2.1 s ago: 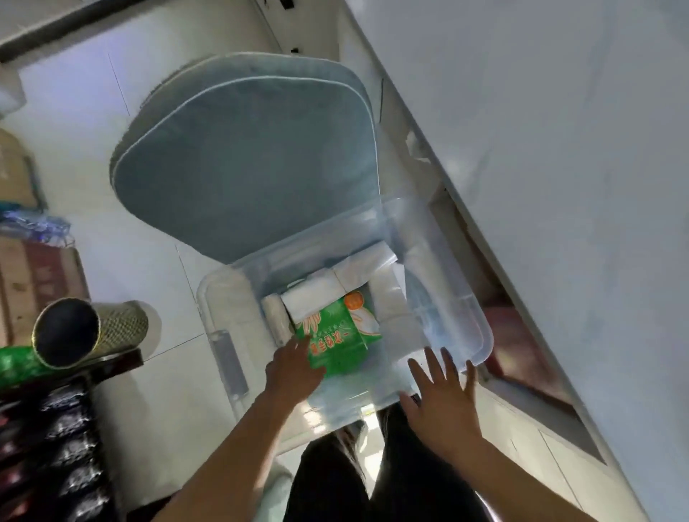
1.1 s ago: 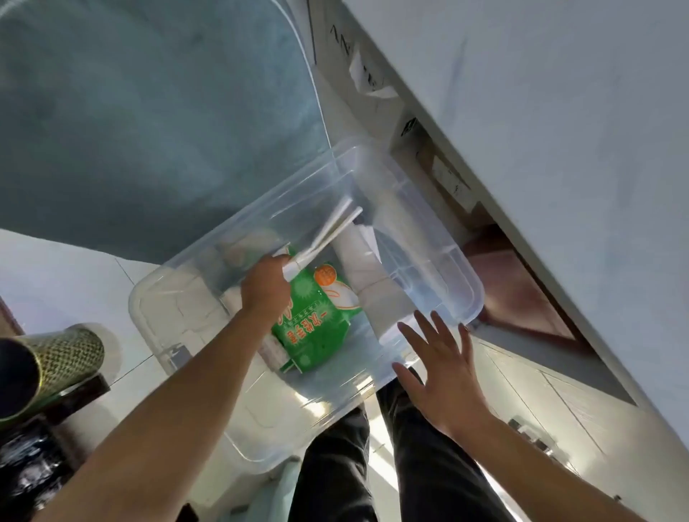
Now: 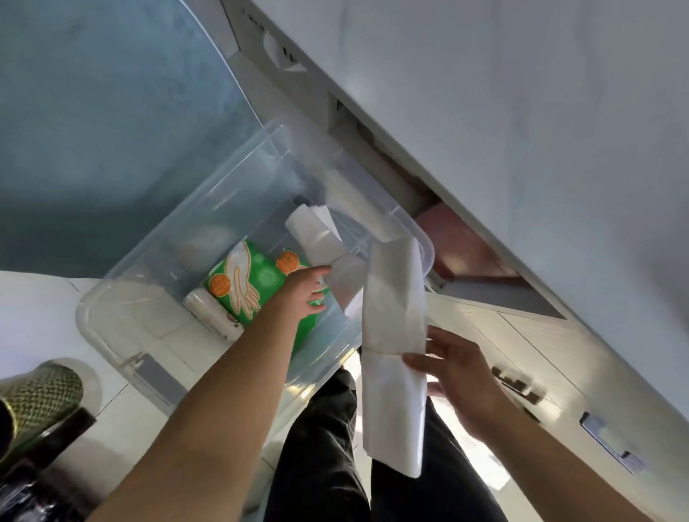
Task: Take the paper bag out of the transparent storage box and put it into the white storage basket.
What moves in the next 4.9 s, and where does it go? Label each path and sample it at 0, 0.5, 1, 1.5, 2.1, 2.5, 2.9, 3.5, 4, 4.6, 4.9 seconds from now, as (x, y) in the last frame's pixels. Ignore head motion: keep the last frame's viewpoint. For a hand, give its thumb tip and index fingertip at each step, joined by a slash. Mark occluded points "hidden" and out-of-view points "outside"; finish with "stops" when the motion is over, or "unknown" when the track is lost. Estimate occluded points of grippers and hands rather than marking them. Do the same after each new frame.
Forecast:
wide banded bundle of white bags: (393, 355) (413, 358) (481, 425) hidden outside outside outside outside hidden hidden outside
narrow banded bundle of white bags: (332, 256) (321, 265) (129, 459) hidden outside hidden hidden hidden hidden hidden outside
left hand: (333, 273)/(333, 273) (322, 284)/(318, 283) (252, 315)/(237, 252) (651, 120)/outside outside outside/(630, 235) (611, 325)/(564, 290) outside/(658, 293) outside outside outside
right hand: (404, 363)/(402, 331) (421, 366)/(416, 335) (486, 376)/(489, 361) unknown

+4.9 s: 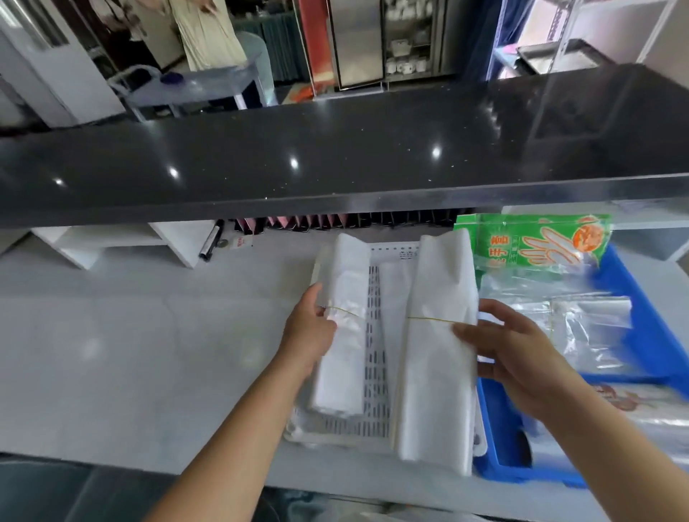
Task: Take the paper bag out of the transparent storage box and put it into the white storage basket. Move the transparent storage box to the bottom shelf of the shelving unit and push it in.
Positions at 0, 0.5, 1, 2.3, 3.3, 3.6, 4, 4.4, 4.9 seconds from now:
wide banded bundle of white bags: (439, 344) (427, 335) (332, 334) (334, 341) (318, 342) stops
left hand: (328, 321)/(321, 280) (357, 355)/(365, 320) (291, 355)/(288, 333) (306, 383)/(300, 346) outside outside outside outside outside
right hand: (454, 330)/(452, 313) (439, 316)/(437, 297) (349, 328)/(360, 288) (316, 319)/(327, 284) outside outside (159, 514)/(153, 476) (153, 504)/(179, 458) outside

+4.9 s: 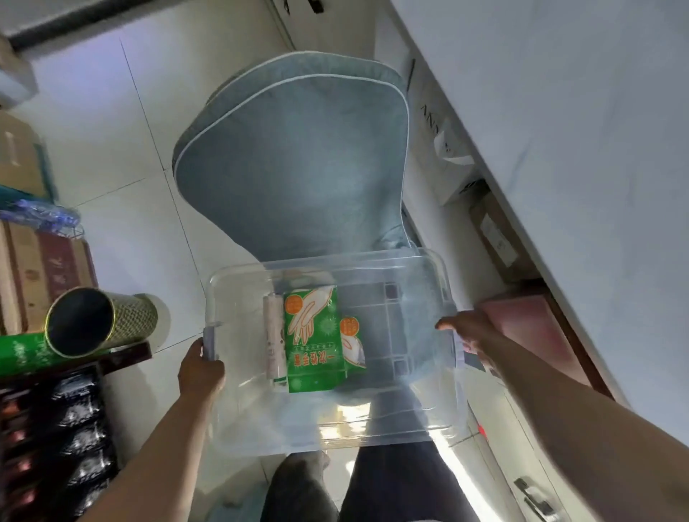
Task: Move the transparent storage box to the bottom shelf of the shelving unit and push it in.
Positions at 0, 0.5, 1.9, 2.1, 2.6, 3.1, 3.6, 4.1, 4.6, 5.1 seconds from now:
transparent storage box: (334, 350) (352, 434) outside outside outside outside outside outside outside outside
left hand: (214, 367)/(214, 346) (217, 378)/(223, 371) outside outside outside outside outside outside outside outside
right hand: (433, 327)/(445, 325) (506, 508)/(511, 509) unknown

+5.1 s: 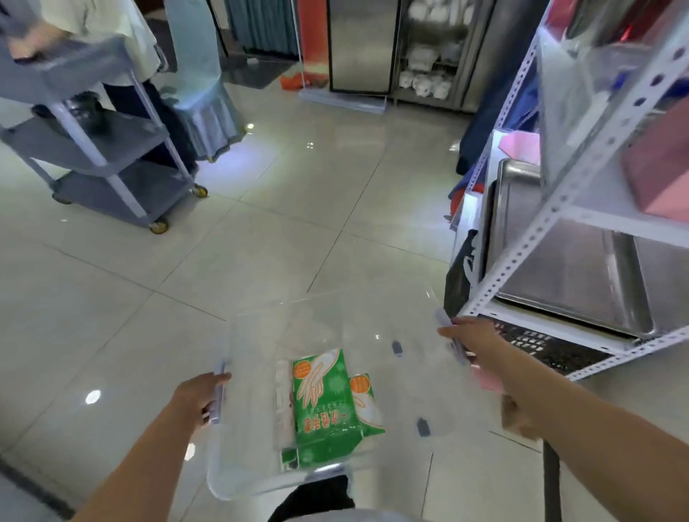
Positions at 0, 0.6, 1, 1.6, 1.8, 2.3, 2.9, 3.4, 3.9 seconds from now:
transparent storage box: (342, 387) (350, 197) (347, 143) (366, 100) (379, 104) (393, 119) (399, 151) (401, 204) (399, 205)
left hand: (233, 385)/(221, 393) (283, 188)/(279, 189) (297, 130)/(293, 139) (356, 88)/(353, 94) (374, 88)/(372, 92) (396, 103)/(397, 108) (414, 145)/(415, 149) (416, 191)/(418, 193) (444, 199)/(442, 197)
right hand: (438, 335)/(446, 328) (418, 196)/(425, 193) (410, 153)/(417, 153) (411, 135)/(420, 139) (415, 146)/(424, 151) (410, 164)/(417, 167) (386, 181)/(390, 190) (391, 237)/(393, 243) (416, 244)/(419, 254)

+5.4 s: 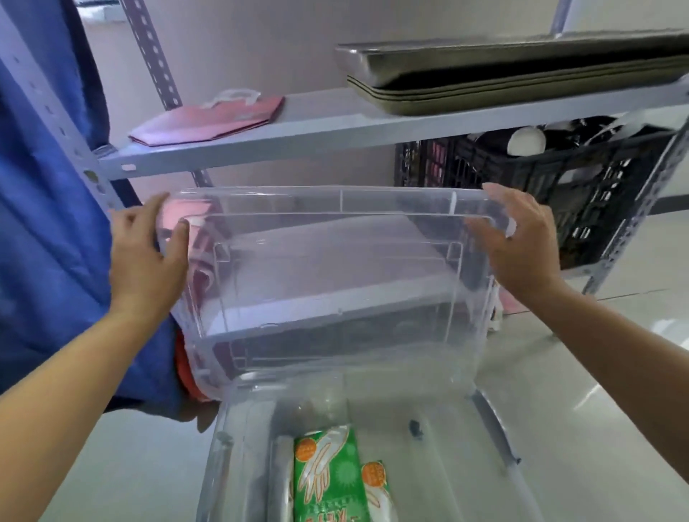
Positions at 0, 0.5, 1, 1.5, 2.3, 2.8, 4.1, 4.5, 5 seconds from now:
transparent storage box: (366, 457) (366, 457) (366, 457) (366, 457) (366, 457) (379, 474) (357, 391) (315, 294) (303, 285)
transparent box lid: (339, 288) (348, 463) (350, 474) (362, 474) (376, 457) (380, 455) (350, 295) (316, 221) (306, 217)
left hand: (180, 222)/(164, 192) (220, 365)/(219, 358) (239, 385)/(231, 373) (232, 469)/(236, 440) (243, 454)/(233, 449) (256, 432)/(247, 426) (161, 321)/(168, 292) (146, 266)/(147, 268) (254, 337)/(194, 287)
right hand: (474, 215)/(485, 187) (439, 351)/(443, 332) (484, 429)/(481, 403) (340, 520)/(350, 429) (342, 473)/(354, 415) (506, 439)/(515, 443) (543, 285)/(529, 233) (452, 235)/(476, 226) (397, 304)/(437, 244)

